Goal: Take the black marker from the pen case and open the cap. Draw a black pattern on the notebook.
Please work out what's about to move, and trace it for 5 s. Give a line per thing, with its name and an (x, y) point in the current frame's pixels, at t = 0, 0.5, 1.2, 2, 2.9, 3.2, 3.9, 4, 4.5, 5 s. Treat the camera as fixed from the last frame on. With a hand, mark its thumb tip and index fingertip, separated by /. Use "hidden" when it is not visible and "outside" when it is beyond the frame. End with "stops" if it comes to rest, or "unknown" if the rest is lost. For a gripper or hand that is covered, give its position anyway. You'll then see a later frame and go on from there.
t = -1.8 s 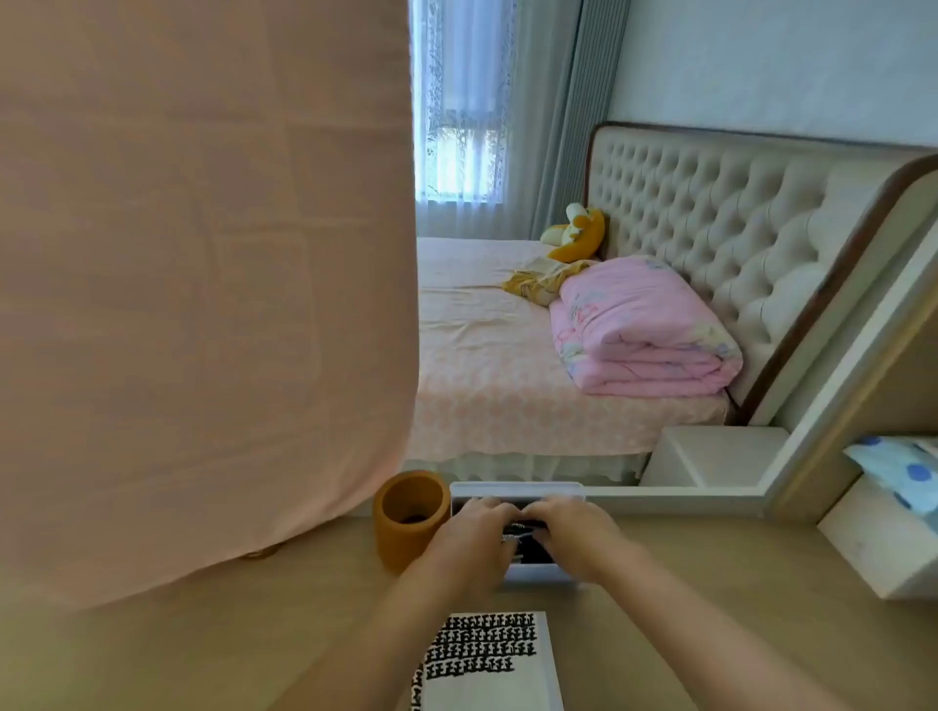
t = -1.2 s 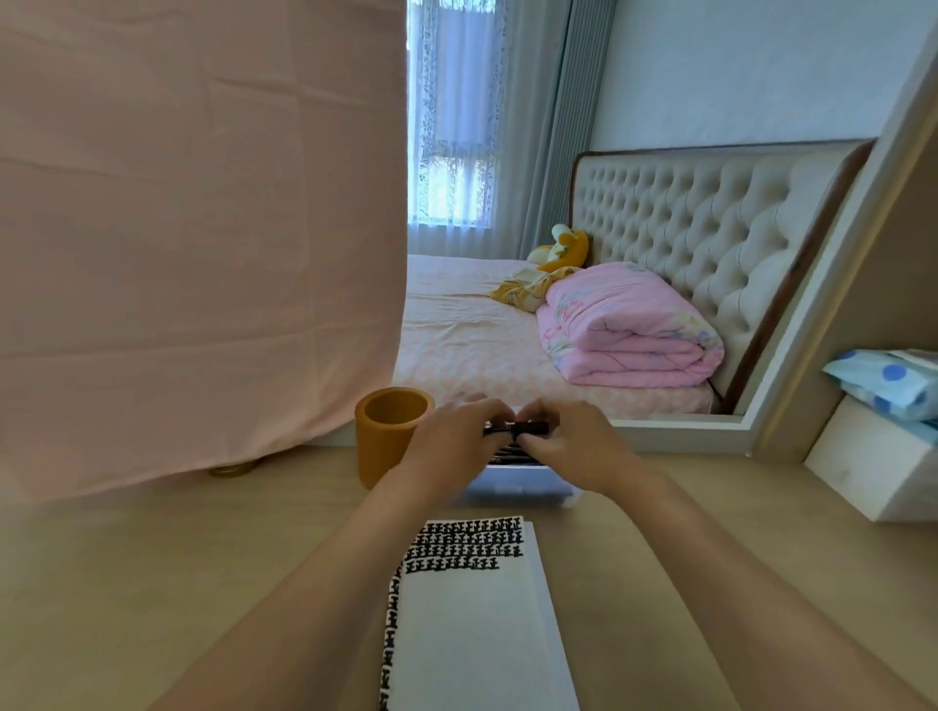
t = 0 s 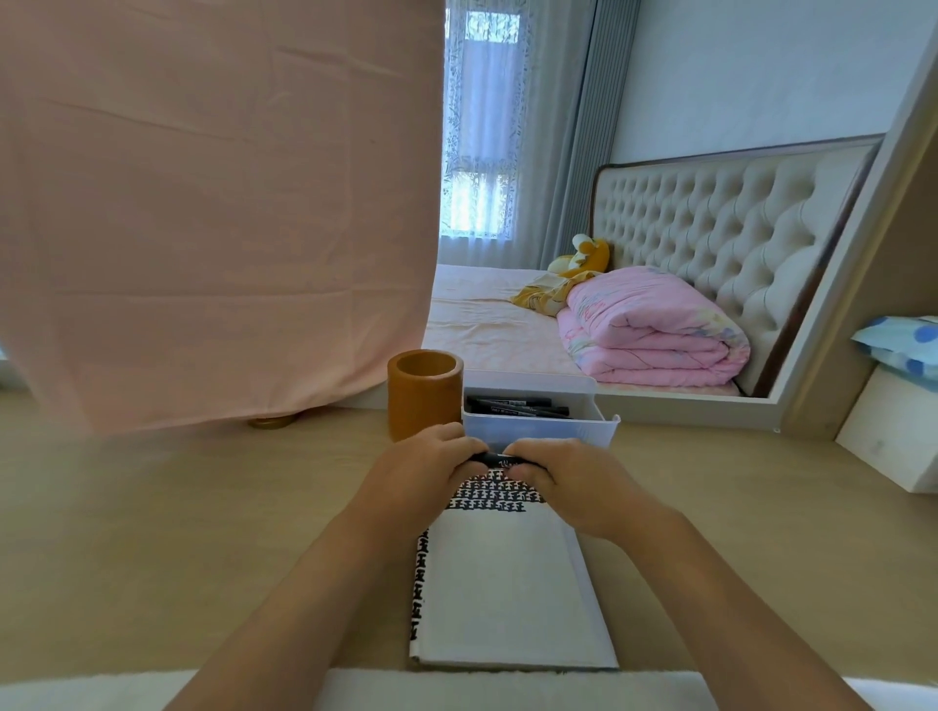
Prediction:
black marker: (503, 460) (501, 466) (522, 462) (572, 449) (580, 482) (576, 486) (578, 485) (580, 484) (582, 483) (572, 445)
black marker cap: (478, 459) (474, 462) (400, 468) hidden (402, 486) stops
left hand: (488, 460)/(493, 447) (479, 458)/(484, 454) (410, 461)/(417, 448) (500, 513)/(510, 503) (518, 544)/(532, 500) (518, 544)/(532, 499) (519, 544)/(533, 498) (520, 546)/(534, 499) (518, 545)/(532, 498) (484, 481)/(500, 460)
right hand: (508, 459)/(499, 464) (501, 465)/(495, 478) (521, 465)/(504, 467) (549, 440)/(537, 448) (537, 486)/(552, 495) (531, 491)/(552, 497) (536, 493)/(554, 497) (536, 491)/(554, 495) (537, 499)/(555, 501) (532, 447)/(532, 444)

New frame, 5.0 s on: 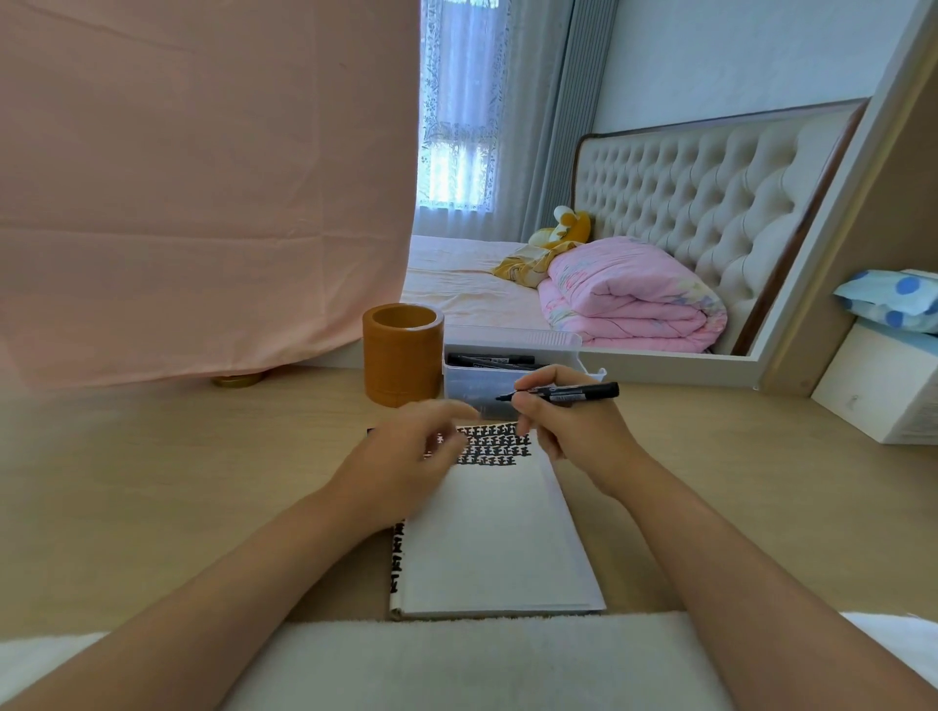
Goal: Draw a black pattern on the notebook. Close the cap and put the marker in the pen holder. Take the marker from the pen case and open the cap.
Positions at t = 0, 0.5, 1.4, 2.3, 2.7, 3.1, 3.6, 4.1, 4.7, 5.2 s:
black marker: (558, 393) (509, 426) (476, 429) (480, 393) (457, 281) (406, 309) (385, 321) stops
black marker cap: (371, 431) (383, 431) (443, 427) (451, 383) (459, 240) (397, 282) (377, 313) stops
black marker: hidden hidden hidden hidden hidden hidden (480, 364) (482, 330) (530, 399) (513, 412)
black marker cap: hidden hidden hidden hidden hidden hidden hidden (454, 321) (488, 391) (491, 402)
left hand: (467, 431)/(484, 410) (383, 424)/(384, 413) (437, 422)/(452, 422) (409, 355)/(411, 334) (415, 365)/(355, 316) (402, 367)/(369, 318) (410, 369)/(371, 310) (391, 334)/(348, 292) (503, 393)/(511, 379) (504, 415)/(509, 388)
right hand: (517, 397)/(517, 394) (504, 401)/(472, 394) (473, 434)/(465, 410) (480, 392)/(468, 387) (451, 271)/(451, 264) (399, 309)/(401, 295) (485, 359)/(480, 358) (472, 329)/(471, 324) (537, 407)/(535, 389) (518, 413)/(511, 426)

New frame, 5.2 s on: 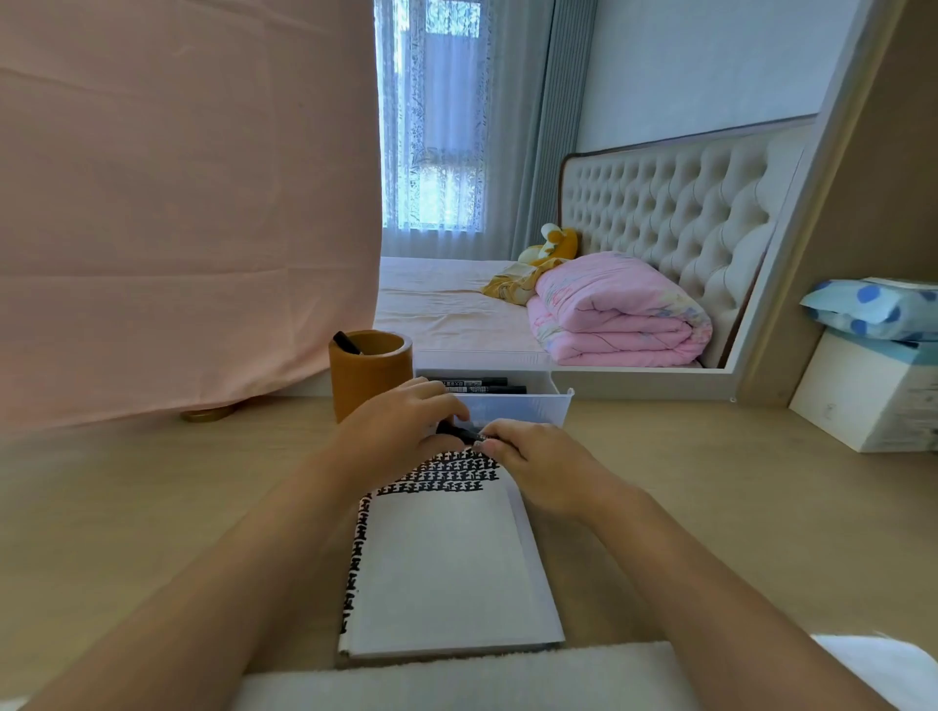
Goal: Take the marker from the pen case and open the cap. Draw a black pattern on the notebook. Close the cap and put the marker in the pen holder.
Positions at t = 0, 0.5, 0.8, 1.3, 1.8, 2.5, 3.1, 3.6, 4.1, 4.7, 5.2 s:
black marker: (476, 437) (456, 449) (446, 455) (480, 438) (509, 441) (536, 453) (535, 460) (539, 459) (538, 460) (543, 444) (478, 455)
black marker cap: (450, 428) (431, 449) (417, 451) (339, 451) (338, 456) stops
left hand: (466, 441)/(471, 413) (440, 451)/(446, 444) (422, 455)/(431, 445) (345, 449)/(351, 432) (409, 439)/(416, 424) (486, 529)/(499, 485) (486, 527)/(498, 484) (485, 529)/(497, 486) (486, 528)/(499, 486) (486, 527)/(499, 484) (358, 445)/(370, 419)
right hand: (481, 438)/(475, 451) (456, 449)/(454, 443) (444, 454)/(435, 460) (481, 440)/(463, 422) (498, 451)/(478, 426) (491, 462)/(507, 472) (490, 470)/(506, 479) (493, 471)/(512, 478) (488, 476)/(507, 482) (490, 452)/(503, 461) (485, 427)/(447, 414)

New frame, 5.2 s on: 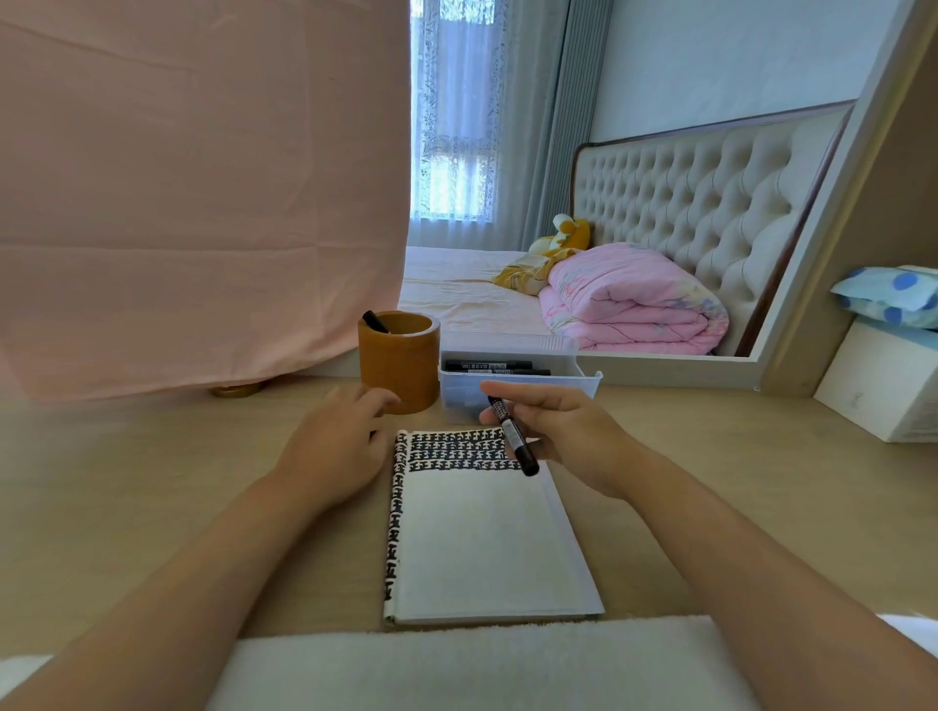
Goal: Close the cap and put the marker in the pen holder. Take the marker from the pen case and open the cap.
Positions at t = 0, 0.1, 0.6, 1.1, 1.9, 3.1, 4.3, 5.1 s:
black marker: (511, 432) (513, 437) (495, 420) (473, 426) (474, 427) (397, 308) hidden hidden
black marker cap: (374, 437) (374, 437) (404, 418) (431, 426) (450, 425) (379, 281) hidden hidden
black marker: hidden hidden hidden hidden hidden hidden (472, 364) (539, 389)
left hand: (390, 423)/(401, 398) (385, 435)/(388, 413) (425, 429)/(424, 407) (449, 438)/(457, 417) (470, 430)/(468, 429) (369, 304)/(368, 286) (475, 357)/(480, 341) (524, 388)/(531, 370)
right hand: (518, 405)/(482, 392) (509, 406)/(477, 395) (490, 422)/(481, 408) (481, 423)/(468, 413) (479, 426)/(473, 446) (392, 310)/(398, 318) (479, 371)/(486, 375) (548, 400)/(532, 376)

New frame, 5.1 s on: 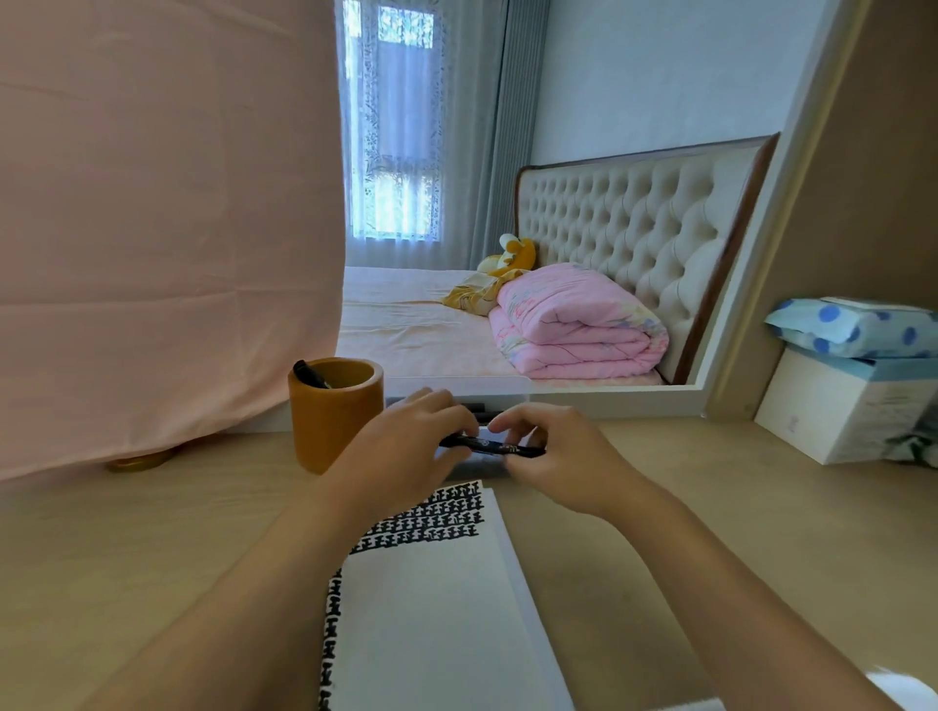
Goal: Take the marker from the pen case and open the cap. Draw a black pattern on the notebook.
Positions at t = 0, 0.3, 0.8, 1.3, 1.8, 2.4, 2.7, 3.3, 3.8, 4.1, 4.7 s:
black marker: (494, 446) (511, 427) (473, 442) (432, 502) (425, 496) (464, 485) (462, 473) (532, 465) (536, 491) stops
black marker cap: (529, 450) (544, 412) (468, 441) (409, 508) (401, 504) (317, 488) (301, 513) (306, 522) stops
left hand: (478, 447)/(485, 425) (483, 453)/(483, 432) (445, 474)/(457, 450) (416, 518)/(424, 494) (415, 496)/(419, 518) (333, 483)/(347, 471) (331, 506)/(327, 497) (469, 566)/(476, 542) (492, 593)/(493, 533) stops
right hand: (504, 458)/(486, 432) (505, 427)/(504, 416) (471, 447)/(454, 449) (426, 503)/(421, 515) (417, 506)/(411, 489) (455, 489)/(450, 514) (470, 478)/(436, 440) (500, 469)/(490, 475) (488, 503)/(505, 511) (487, 509)/(506, 517) (489, 516)/(509, 520)

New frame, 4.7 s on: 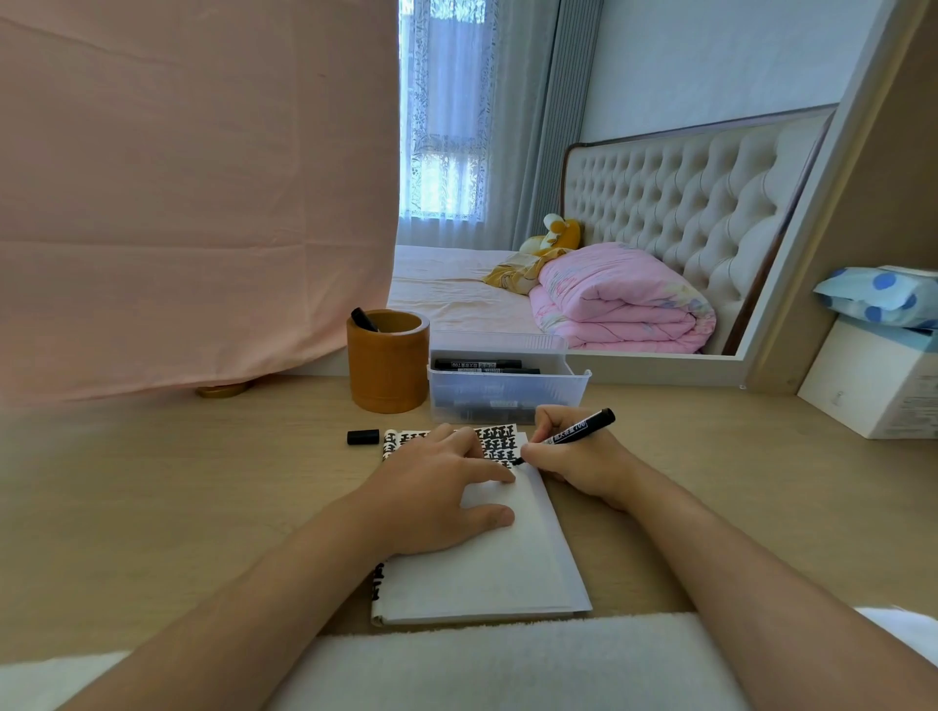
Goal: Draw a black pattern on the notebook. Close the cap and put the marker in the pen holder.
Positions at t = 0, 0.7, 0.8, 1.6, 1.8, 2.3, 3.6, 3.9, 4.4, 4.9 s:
black marker: (567, 435) (566, 435) (566, 436) (528, 403) (513, 430) (485, 408) (457, 408) (458, 416) (468, 344) (389, 302)
black marker cap: (363, 437) (363, 437) (363, 437) (357, 435) (355, 435) (407, 418) (426, 407) (426, 411) (453, 301) (373, 273)
left hand: (519, 505)/(522, 464) (519, 506)/(523, 464) (519, 506)/(523, 464) (387, 417)/(403, 403) (376, 439)/(379, 436) (423, 433)/(419, 409) (439, 409)/(454, 411) (444, 416)/(456, 409) (384, 350)/(348, 314) (398, 368)/(353, 322)
right hand: (520, 451)/(539, 453) (519, 453)/(537, 454) (521, 453)/(539, 453) (510, 413)/(482, 395) (512, 405)/(472, 396) (482, 416)/(476, 400) (463, 405)/(457, 407) (462, 416)/(454, 422) (462, 333)/(453, 323) (380, 302)/(386, 299)

